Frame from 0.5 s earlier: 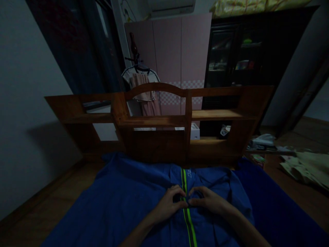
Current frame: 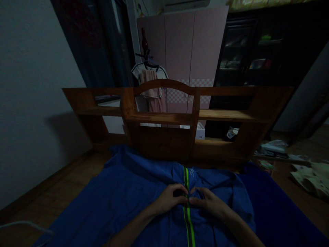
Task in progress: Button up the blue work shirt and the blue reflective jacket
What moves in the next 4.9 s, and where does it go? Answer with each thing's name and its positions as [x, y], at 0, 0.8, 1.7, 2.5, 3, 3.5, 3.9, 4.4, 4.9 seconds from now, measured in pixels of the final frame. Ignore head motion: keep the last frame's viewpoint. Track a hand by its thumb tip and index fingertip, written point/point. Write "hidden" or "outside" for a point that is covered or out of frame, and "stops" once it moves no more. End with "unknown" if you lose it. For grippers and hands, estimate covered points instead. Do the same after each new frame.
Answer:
blue jacket with reflective stripe: [162, 202] [158, 210] [152, 212] [153, 217] [155, 211] [152, 205] [150, 210] [148, 217] [149, 217]
left hand: [188, 201]/[189, 196] [189, 200]/[187, 194] [186, 194]/[186, 190] [185, 199]/[188, 193] [164, 200]/[166, 191] [160, 199]/[161, 194] [160, 198]/[162, 194] [159, 202]/[162, 196] [163, 192]/[164, 188]
right hand: [191, 198]/[189, 195] [192, 196]/[190, 193] [190, 197]/[189, 193] [193, 197]/[190, 192] [194, 191]/[194, 181] [165, 199]/[164, 192] [164, 199]/[164, 193] [163, 200]/[164, 194] [166, 195]/[168, 190]

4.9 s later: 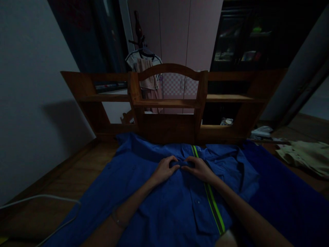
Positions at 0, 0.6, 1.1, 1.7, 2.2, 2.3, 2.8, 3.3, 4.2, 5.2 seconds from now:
left hand: [179, 166]/[180, 163] [181, 169]/[181, 164] [180, 167]/[179, 164] [179, 165]/[181, 162] [181, 166]/[180, 164] [181, 168]/[177, 166] [167, 166]/[169, 162] [174, 169]/[180, 167] [179, 175]/[179, 171] [179, 170]/[179, 167]
right hand: [183, 167]/[183, 164] [184, 167]/[182, 166] [184, 167]/[184, 165] [184, 166]/[184, 163] [185, 165]/[183, 161] [187, 163]/[185, 161] [198, 157]/[197, 154] [199, 156]/[197, 144] [184, 170]/[183, 167] [183, 172]/[183, 169]

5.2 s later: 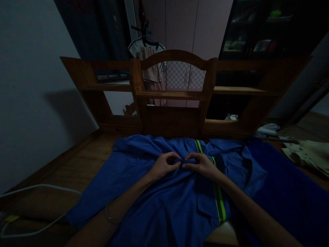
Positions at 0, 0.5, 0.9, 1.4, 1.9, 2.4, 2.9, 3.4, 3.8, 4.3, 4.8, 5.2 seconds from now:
blue jacket with reflective stripe: [174, 183] [174, 183] [174, 181] [176, 179] [178, 178] stops
left hand: [181, 163]/[181, 160] [181, 162]/[182, 159] [178, 163]/[174, 157] [169, 157]/[168, 156] [175, 150]/[175, 149] [178, 156]/[171, 156] [176, 161]/[170, 159] [183, 167]/[185, 163] [185, 168]/[184, 164] [183, 163]/[183, 161] stops
right hand: [185, 165]/[185, 162] [184, 163]/[183, 158] [190, 156]/[190, 156] [205, 148]/[206, 147] [186, 157]/[184, 145] [186, 159]/[188, 156] [187, 160]/[186, 158] [188, 165]/[186, 163] [187, 166]/[186, 163] [188, 163]/[186, 160] stops

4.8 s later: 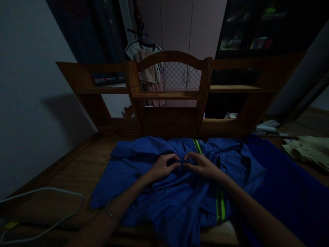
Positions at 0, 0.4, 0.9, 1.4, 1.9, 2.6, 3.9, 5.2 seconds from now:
left hand: [181, 164]/[181, 163] [182, 164]/[182, 162] [182, 162]/[182, 161] [182, 163]/[182, 161] [181, 158]/[180, 158] [180, 158]/[182, 159] [176, 158]/[180, 153] [180, 163]/[184, 160]
right hand: [186, 164]/[185, 161] [187, 164]/[184, 159] [185, 163]/[185, 159] [185, 163]/[184, 159] [184, 162]/[183, 156] [185, 161]/[185, 155] [194, 154]/[192, 143] [187, 168]/[186, 165]

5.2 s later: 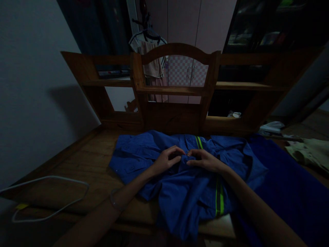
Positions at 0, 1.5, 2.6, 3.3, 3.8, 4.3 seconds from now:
left hand: [182, 158]/[186, 155] [183, 156]/[181, 153] [182, 155]/[182, 154] [183, 156]/[183, 152] [185, 159]/[183, 153] [180, 152]/[179, 151]
right hand: [189, 163]/[187, 160] [186, 157]/[187, 152] [187, 156]/[187, 154] [189, 156]/[186, 154] [192, 153]/[190, 150] [196, 150]/[193, 145]

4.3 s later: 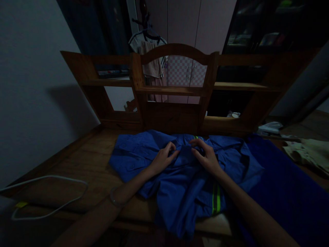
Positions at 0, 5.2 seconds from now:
blue jacket with reflective stripe: [181, 172] [88, 145]
dark blue work shirt: [288, 185] [310, 220]
left hand: [179, 151]/[177, 150] [223, 174]/[217, 171]
right hand: [194, 150]/[191, 144] [287, 213]/[280, 194]

